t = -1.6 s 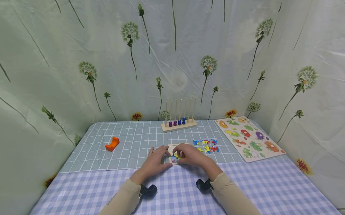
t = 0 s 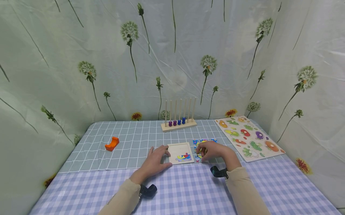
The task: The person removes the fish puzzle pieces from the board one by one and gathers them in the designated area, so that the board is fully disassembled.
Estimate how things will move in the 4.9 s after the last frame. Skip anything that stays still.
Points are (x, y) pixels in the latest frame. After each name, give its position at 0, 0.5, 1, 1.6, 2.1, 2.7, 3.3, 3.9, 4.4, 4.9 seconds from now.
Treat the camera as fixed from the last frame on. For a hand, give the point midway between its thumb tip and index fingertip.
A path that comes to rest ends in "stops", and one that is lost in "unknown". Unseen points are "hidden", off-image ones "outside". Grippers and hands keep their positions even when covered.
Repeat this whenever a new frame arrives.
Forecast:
yellow and blue edge puzzle piece: (181, 158) (181, 158) (181, 158) (181, 158) (181, 157) (182, 156) (201, 151) (208, 157) stops
right hand: (199, 159) (192, 155) (183, 156) (179, 161) (179, 160) (180, 158) (200, 155) (208, 159) (207, 157) (197, 153)

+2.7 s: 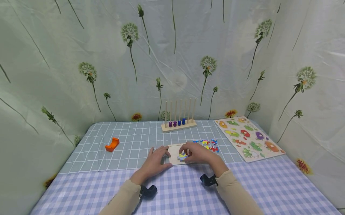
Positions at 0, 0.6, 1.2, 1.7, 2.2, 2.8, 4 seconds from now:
yellow and blue edge puzzle piece: (182, 156) (201, 152) (208, 157) (208, 158) (208, 158) hidden hidden
right hand: (181, 158) (200, 155) (208, 160) (207, 157) (197, 154) (185, 157) (186, 159)

